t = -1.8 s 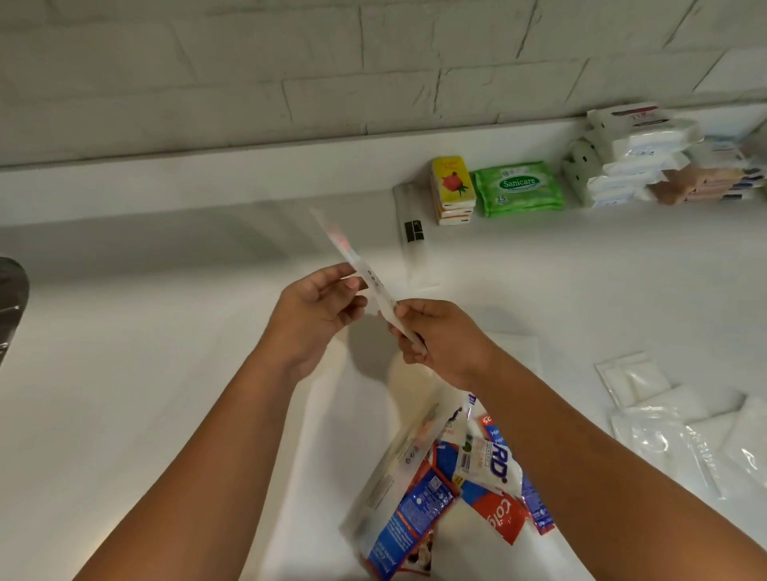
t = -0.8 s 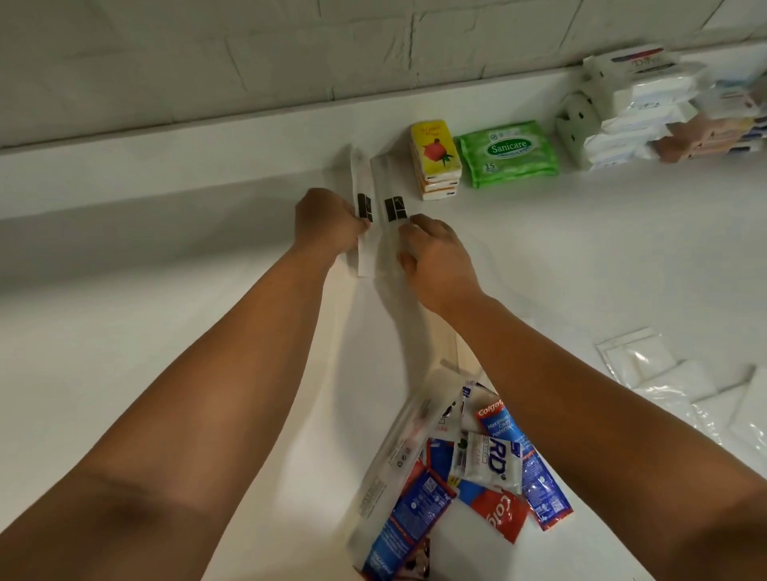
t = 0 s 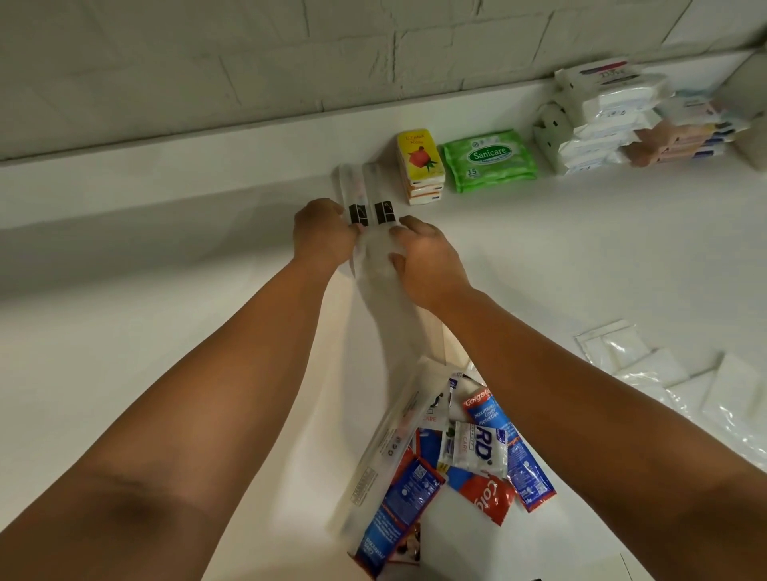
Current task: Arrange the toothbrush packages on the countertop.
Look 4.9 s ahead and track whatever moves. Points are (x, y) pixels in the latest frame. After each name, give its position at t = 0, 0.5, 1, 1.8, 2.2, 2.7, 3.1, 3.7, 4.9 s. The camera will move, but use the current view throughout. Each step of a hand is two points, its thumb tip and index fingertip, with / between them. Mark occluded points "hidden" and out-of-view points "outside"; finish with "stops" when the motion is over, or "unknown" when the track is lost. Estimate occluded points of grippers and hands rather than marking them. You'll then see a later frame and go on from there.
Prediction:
clear toothbrush package with black label: (391, 448) (391, 448) (395, 424) (376, 393) (378, 350) (338, 282) (331, 228) (337, 218) (334, 212)
left hand: (362, 221)/(348, 221) (378, 303)/(373, 290) (423, 458)/(401, 419) (368, 382)/(365, 387) (367, 366)/(363, 368) (285, 242)/(270, 240) (334, 242)/(335, 241) (341, 226)/(335, 231) (423, 407)/(418, 392)
right hand: (395, 254)/(395, 228) (405, 329)/(395, 315) (424, 425)/(405, 388) (413, 365)/(406, 362) (419, 295)/(411, 306) (374, 319)/(370, 309) (344, 271)/(344, 276) (374, 276)/(371, 255) (452, 424)/(436, 399)

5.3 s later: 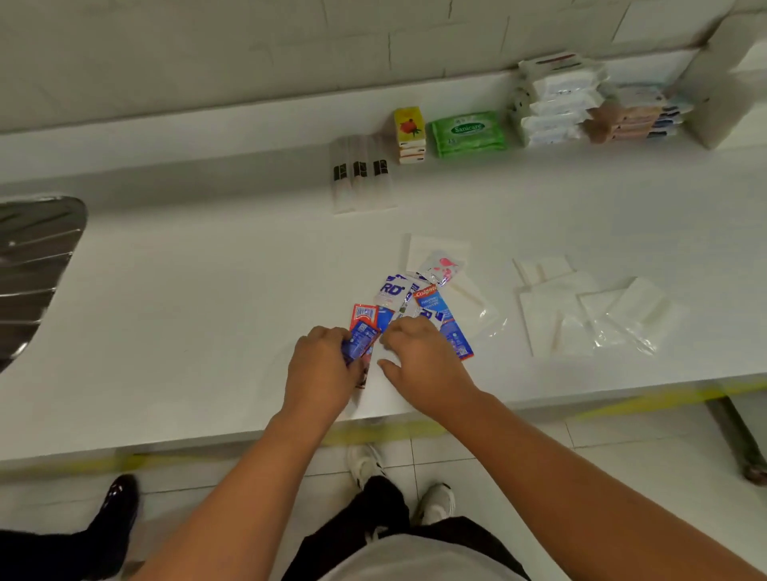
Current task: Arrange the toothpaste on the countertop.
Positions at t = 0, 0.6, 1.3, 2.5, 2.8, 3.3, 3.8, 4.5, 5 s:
blue and red toothpaste sachet: (358, 341) (320, 320) (298, 236) (314, 166) stops
red toothpaste sachet with faces printed: (363, 323) (356, 350) (350, 320) (331, 245) (314, 194) (282, 163) (292, 166) stops
left hand: (362, 358)/(350, 340) (312, 329)/(309, 323) (297, 234)/(291, 235) (307, 158)/(300, 168) (303, 167)/(304, 181) (281, 168)/(282, 168) (296, 172)/(289, 175) (292, 165)/(291, 162) (402, 287)/(408, 277)
right hand: (382, 361)/(384, 342) (347, 352)/(377, 341) (359, 319)/(371, 315) (338, 245)/(338, 257) (322, 194)/(316, 199) (311, 175)/(313, 160) (309, 186)/(308, 172) (328, 210)/(326, 198) (438, 309)/(443, 296)

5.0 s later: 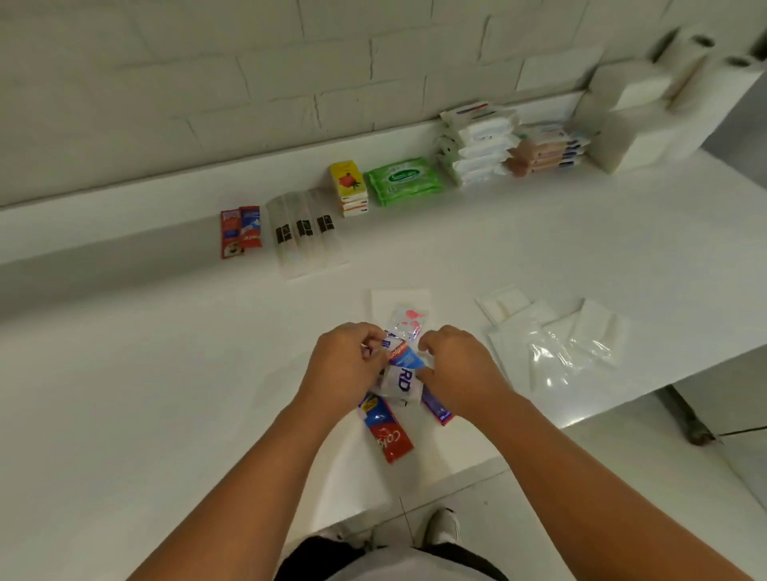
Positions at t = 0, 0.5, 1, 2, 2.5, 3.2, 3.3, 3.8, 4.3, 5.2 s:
blue toothpaste sachet with red edges: (419, 380) (440, 382) (452, 349) (309, 259) (223, 218) (236, 235) (235, 235) (231, 226) stops
left hand: (381, 352)/(384, 340) (432, 398)/(443, 367) (426, 354)/(431, 342) (292, 285)/(298, 283) (214, 231)/(217, 233) (228, 246)/(226, 251) (228, 246)/(226, 251) (222, 248)/(230, 252) (332, 368)/(341, 359) (377, 459)/(368, 452)
right hand: (422, 367)/(422, 350) (449, 403)/(461, 399) (492, 350)/(478, 346) (309, 270)/(300, 270) (257, 226)/(258, 222) (249, 244)/(247, 237) (250, 244)/(246, 236) (258, 250)/(251, 239) (362, 359)/(356, 344) (402, 461)/(408, 465)

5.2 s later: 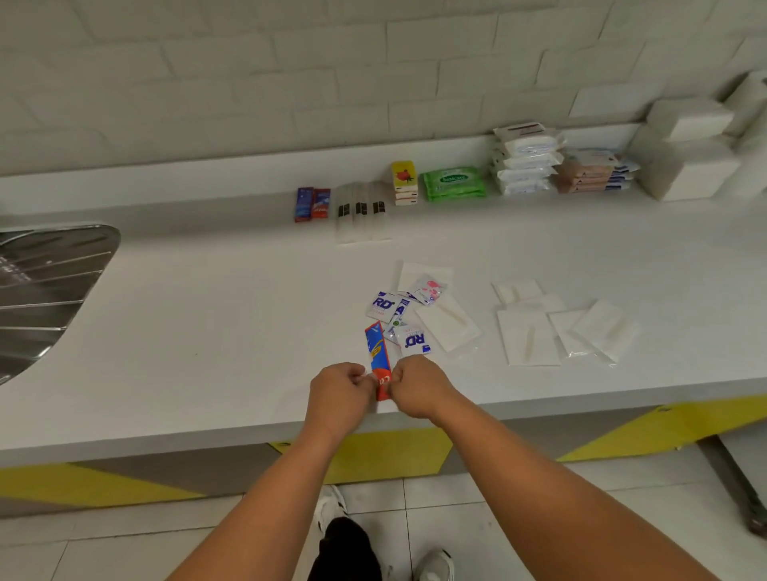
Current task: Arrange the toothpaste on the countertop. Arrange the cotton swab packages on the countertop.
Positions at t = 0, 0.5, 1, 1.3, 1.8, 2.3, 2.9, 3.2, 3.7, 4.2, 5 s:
red and blue Colgate sachet with yellow mark: (379, 358) (353, 327) (321, 249) (316, 217) (319, 202) stops
left hand: (371, 374)/(367, 371) (336, 341)/(342, 342) (307, 265)/(309, 263) (302, 229)/(305, 227) (310, 201)/(310, 203) (312, 202)/(308, 201) (303, 216)/(298, 207) (304, 214)/(297, 207) (335, 221)/(335, 214) (401, 317)/(405, 308) (450, 333)/(440, 300)
right hand: (392, 385)/(396, 390) (349, 348)/(353, 355) (318, 266)/(317, 265) (319, 230)/(312, 227) (321, 206)/(321, 208) (324, 210)/(330, 203) (317, 212)/(324, 204) (326, 213)/(329, 201) (359, 223)/(361, 213) (423, 311)/(424, 300) (452, 346)/(472, 332)

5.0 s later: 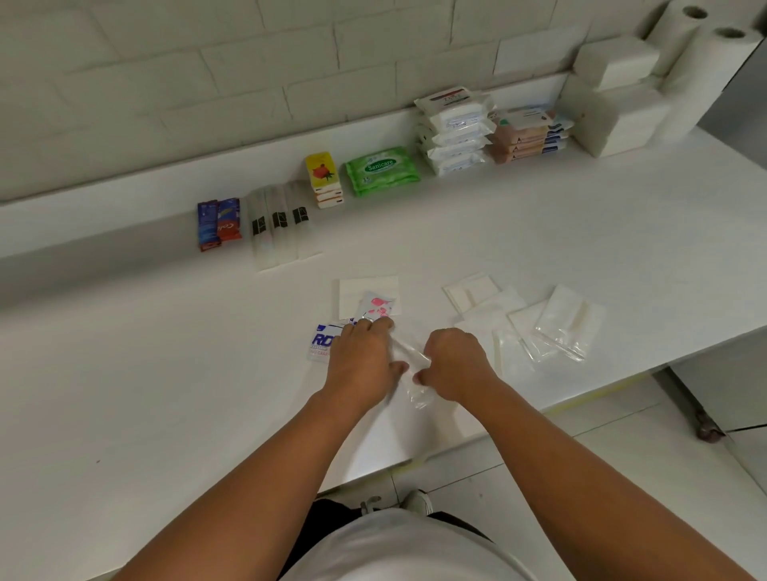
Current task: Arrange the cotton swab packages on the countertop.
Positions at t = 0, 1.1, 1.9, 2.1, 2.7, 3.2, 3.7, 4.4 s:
clear cotton swab packet: (410, 363) (205, 277) (163, 233) stops
clear cotton swab packet: (367, 297) (367, 297) (367, 297) (367, 297) (367, 297) (367, 297) (375, 294) (356, 280)
left hand: (407, 361)/(390, 322) (173, 289)/(168, 295) (148, 237)/(146, 241) (147, 237)/(142, 243) (187, 256)/(185, 250) (325, 300)/(323, 280) (358, 313)/(356, 272) (347, 292)/(342, 276)
right hand: (411, 375)/(431, 351) (204, 272)/(208, 233) (171, 265)/(175, 251) (168, 264)/(171, 248) (195, 268)/(200, 249) (345, 316)/(342, 301) (406, 323)/(396, 304) (367, 275)/(362, 260)

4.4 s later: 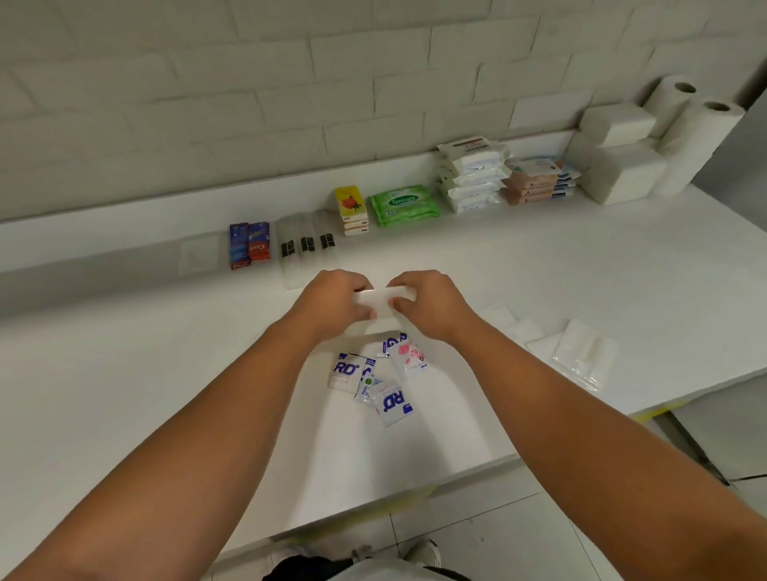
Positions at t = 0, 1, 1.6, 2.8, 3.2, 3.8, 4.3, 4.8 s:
clear cotton swab packet: (382, 303) (202, 297) (195, 248) stops
clear cotton swab packet: (513, 372) (513, 372) (513, 372) (513, 372) (508, 372) (501, 371) (491, 350) (403, 332)
left hand: (375, 313)/(370, 299) (170, 291)/(164, 287) (171, 253)/(171, 254) (273, 270)/(274, 266) (435, 316)/(434, 308) (507, 378)/(481, 332) (491, 343)/(473, 326) (386, 304)/(383, 330)
right hand: (395, 298)/(390, 284) (218, 300)/(212, 307) (203, 267)/(208, 252) (283, 270)/(284, 269) (466, 325)/(462, 312) (517, 379)/(530, 352) (516, 349)/(522, 362) (426, 334)/(431, 350)

